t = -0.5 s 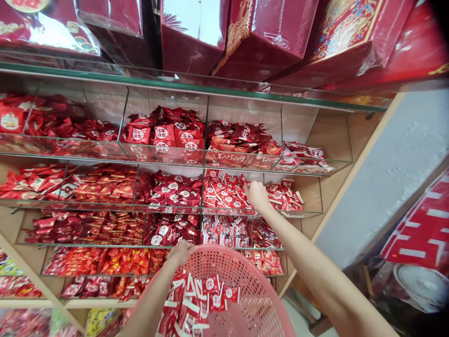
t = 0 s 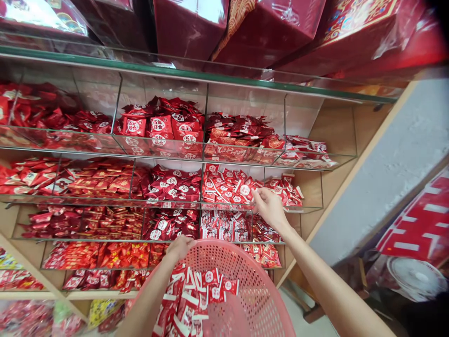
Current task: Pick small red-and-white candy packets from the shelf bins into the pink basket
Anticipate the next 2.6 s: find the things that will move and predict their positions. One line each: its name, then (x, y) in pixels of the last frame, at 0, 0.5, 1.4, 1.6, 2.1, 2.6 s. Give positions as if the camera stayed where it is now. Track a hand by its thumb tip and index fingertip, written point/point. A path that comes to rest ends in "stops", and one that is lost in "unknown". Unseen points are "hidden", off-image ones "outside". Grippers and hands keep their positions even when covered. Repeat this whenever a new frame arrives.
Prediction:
small red-and-white candy packet: (255, 190) (242, 288) (229, 301) stops
right hand: (252, 193)/(252, 201) (235, 272)/(238, 277) (237, 290)/(234, 287) (236, 306)/(229, 285) (236, 209)/(235, 208) (252, 182)/(249, 181)

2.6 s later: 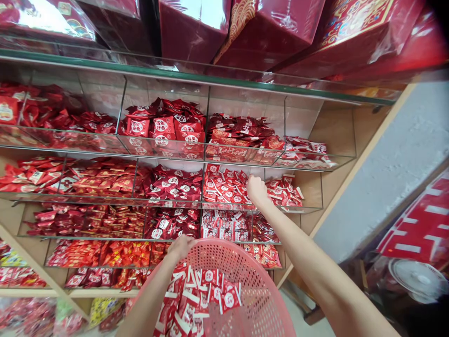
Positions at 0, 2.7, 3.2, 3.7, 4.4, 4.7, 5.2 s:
small red-and-white candy packet: hidden hidden (239, 189) (249, 189) (214, 277) (212, 282) (212, 282)
right hand: (252, 182)/(250, 181) (236, 193)/(238, 190) (241, 188)/(241, 188) (247, 188)/(248, 190) (224, 272)/(223, 275) (220, 275)/(222, 279) (232, 212)/(231, 217)

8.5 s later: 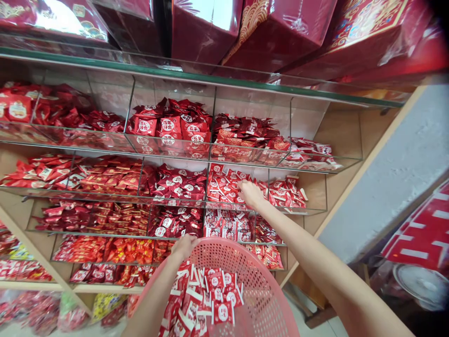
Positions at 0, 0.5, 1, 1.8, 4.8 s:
small red-and-white candy packet: (239, 186) (240, 187) (224, 207) (212, 268) hidden
right hand: (241, 192)/(239, 190) (242, 189)/(240, 190) (234, 214)/(233, 215) (218, 273)/(219, 274) (240, 195)/(243, 193)

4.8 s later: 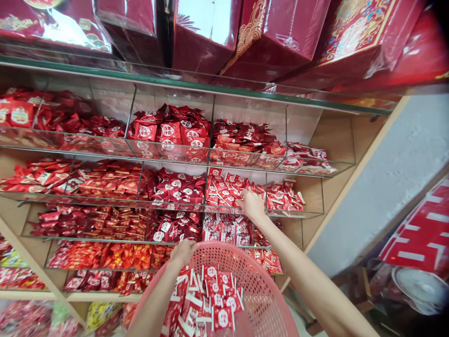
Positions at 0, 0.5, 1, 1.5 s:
small red-and-white candy packet: (243, 194) (243, 193) (220, 264) (225, 291)
right hand: (239, 198)/(242, 196) (244, 194)/(243, 195) (231, 267)/(232, 271) (236, 295)/(234, 299)

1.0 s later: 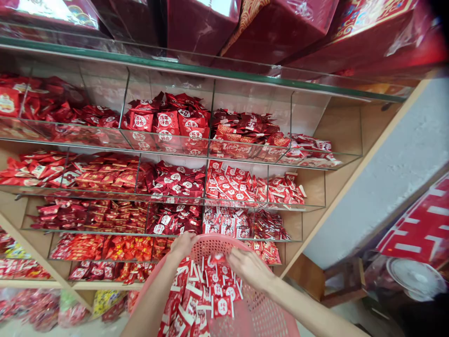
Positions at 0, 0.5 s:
small red-and-white candy packet: (220, 256) (225, 282)
right hand: (231, 260)/(232, 263) (236, 285)/(234, 289)

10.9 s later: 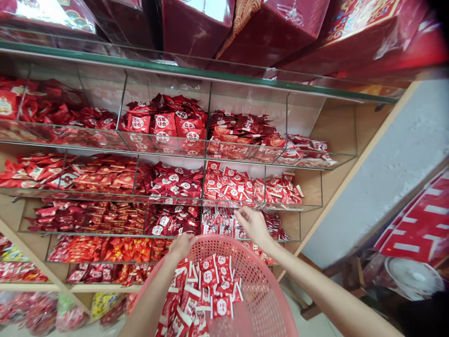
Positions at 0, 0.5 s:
right hand: (237, 213)/(237, 221) (231, 198)/(231, 183)

